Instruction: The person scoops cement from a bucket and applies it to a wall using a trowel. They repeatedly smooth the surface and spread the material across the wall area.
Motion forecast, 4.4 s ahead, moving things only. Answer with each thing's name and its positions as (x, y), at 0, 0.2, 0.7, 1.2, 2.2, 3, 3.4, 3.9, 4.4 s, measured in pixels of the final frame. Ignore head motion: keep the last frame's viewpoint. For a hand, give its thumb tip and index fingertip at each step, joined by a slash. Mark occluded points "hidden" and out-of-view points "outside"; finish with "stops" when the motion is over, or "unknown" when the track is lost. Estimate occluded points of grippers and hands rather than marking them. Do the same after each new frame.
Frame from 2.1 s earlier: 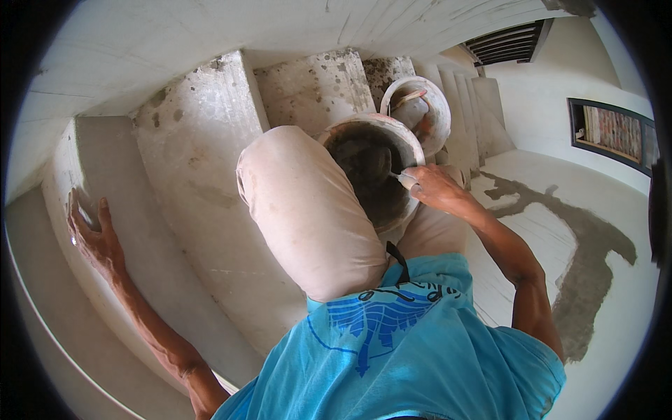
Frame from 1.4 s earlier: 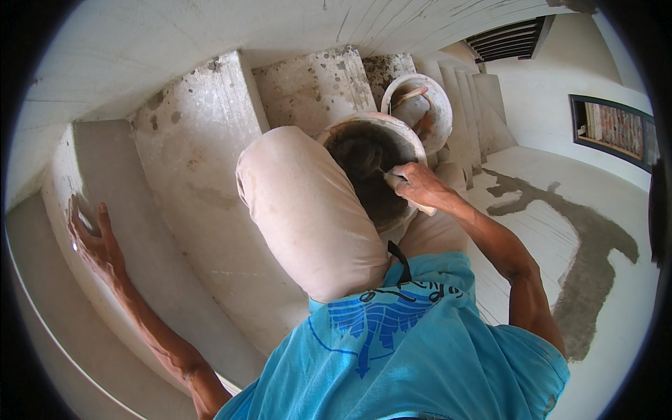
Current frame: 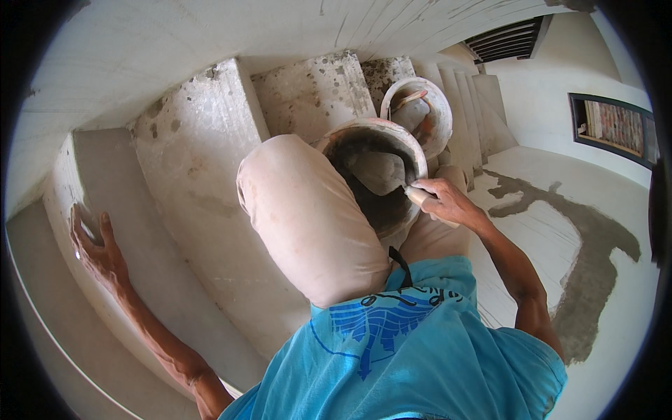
wooden-handled masonry trowel: (392, 181) (403, 186) (425, 157) (428, 60) hidden hidden hidden hidden hidden
left hand: (100, 213)/(75, 205) (100, 212)/(76, 204) (107, 218)/(79, 206) (117, 214)/(82, 202) (120, 207)/(87, 200) stops
right hand: (426, 207)/(413, 192) (436, 214)/(427, 193) (435, 188)/(432, 160) (431, 113)/(424, 73) (78, 57)/(87, 59) unknown

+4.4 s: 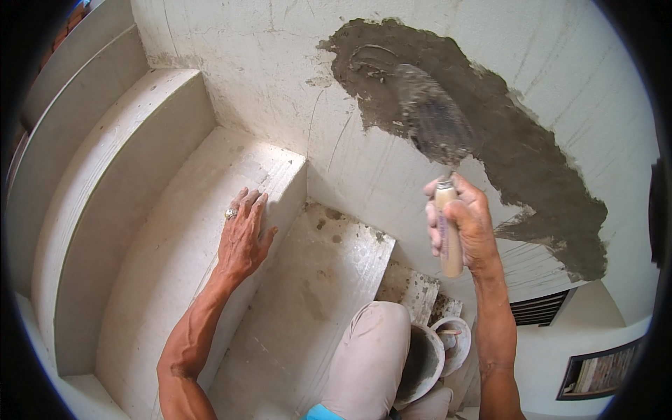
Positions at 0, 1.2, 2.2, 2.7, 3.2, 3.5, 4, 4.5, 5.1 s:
wooden-handled masonry trowel: (443, 140) (461, 136) (447, 116) (444, 119) (467, 136) (468, 129) (406, 108) (442, 122) (446, 125)
right hand: (444, 201)/(429, 192) (473, 190)/(447, 187) (451, 169)/(432, 166) (454, 169)/(433, 171) (475, 194)/(452, 190) (474, 183)/(454, 180) (412, 163)/(396, 160) (445, 174)/(424, 172) (453, 173)/(429, 174)

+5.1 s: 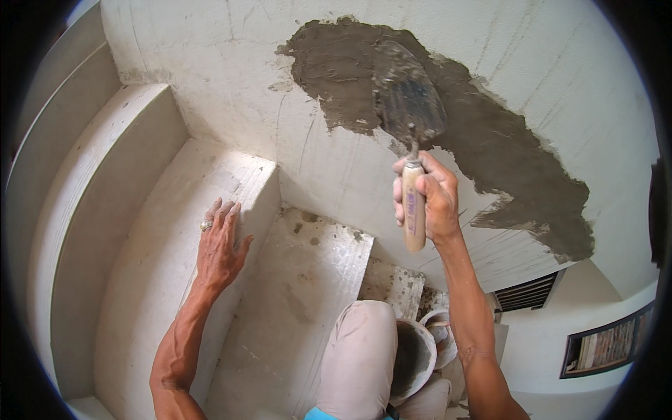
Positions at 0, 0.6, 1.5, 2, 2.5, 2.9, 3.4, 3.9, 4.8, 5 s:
wooden-handled masonry trowel: (411, 119) (396, 123) (440, 148) (409, 153) (397, 114) (373, 115) (382, 105) (372, 111) (360, 106) (356, 103)
right hand: (421, 167)/(398, 170) (401, 174)/(385, 176) (447, 200)/(421, 195) (408, 229)/(400, 202) (391, 186)/(382, 169) (370, 179)/(365, 173) (373, 174)/(369, 169) (370, 174)/(364, 165) (361, 171)/(366, 170) (358, 171)/(365, 172)

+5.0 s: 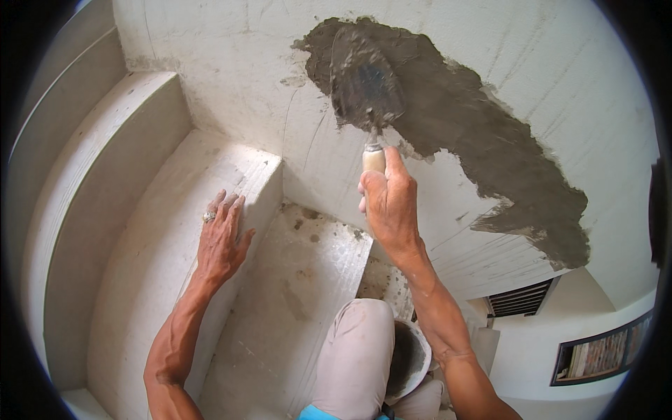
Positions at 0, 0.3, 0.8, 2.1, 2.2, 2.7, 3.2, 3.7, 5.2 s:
wooden-handled masonry trowel: (369, 102) (346, 123) (354, 118) (411, 113) (388, 131) (395, 137) (398, 135) (382, 129) (377, 111)
right hand: (367, 169)/(374, 170) (356, 183)/(363, 182) (362, 181)/(368, 181) (406, 181)/(401, 181) (399, 196)/(393, 195) (401, 203)/(390, 192) (404, 203)/(393, 194) (389, 196)/(382, 189) (380, 177)/(386, 178)

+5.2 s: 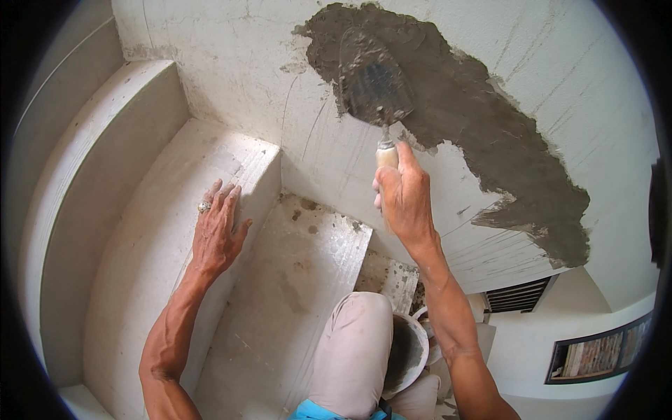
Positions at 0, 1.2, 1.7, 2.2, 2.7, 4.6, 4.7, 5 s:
wooden-handled masonry trowel: (379, 101) (352, 131) (347, 115) (346, 112) (357, 98) (363, 116) (368, 109) (364, 124)
right hand: (382, 168)/(388, 169) (363, 190)/(370, 191) (358, 175)/(367, 178) (358, 172)/(366, 177) (361, 164)/(370, 171) (366, 184)/(373, 186) (370, 179)/(377, 181) (372, 183)/(378, 186)

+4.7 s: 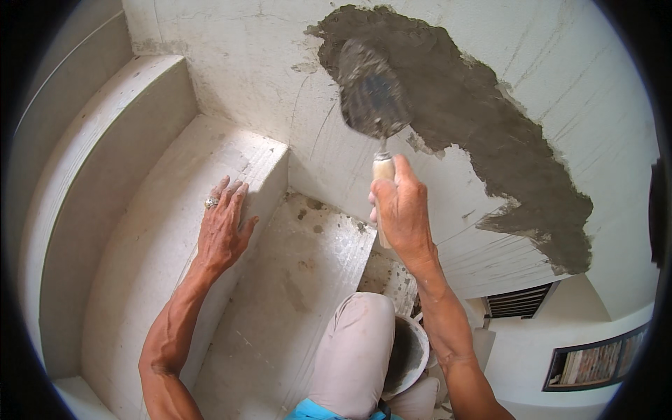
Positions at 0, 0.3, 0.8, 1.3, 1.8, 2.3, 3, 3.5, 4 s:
wooden-handled masonry trowel: (377, 111) (373, 125) (370, 137) (386, 123) (384, 129) (396, 122) (431, 104) (423, 100) (403, 99)
right hand: (377, 180)/(384, 183) (379, 184)/(385, 187) (383, 195)/(386, 199) (396, 185)/(388, 182) (394, 191)/(393, 193) (397, 188)/(394, 190) (419, 176)/(410, 169) (410, 170)/(405, 170) (400, 165)/(397, 167)

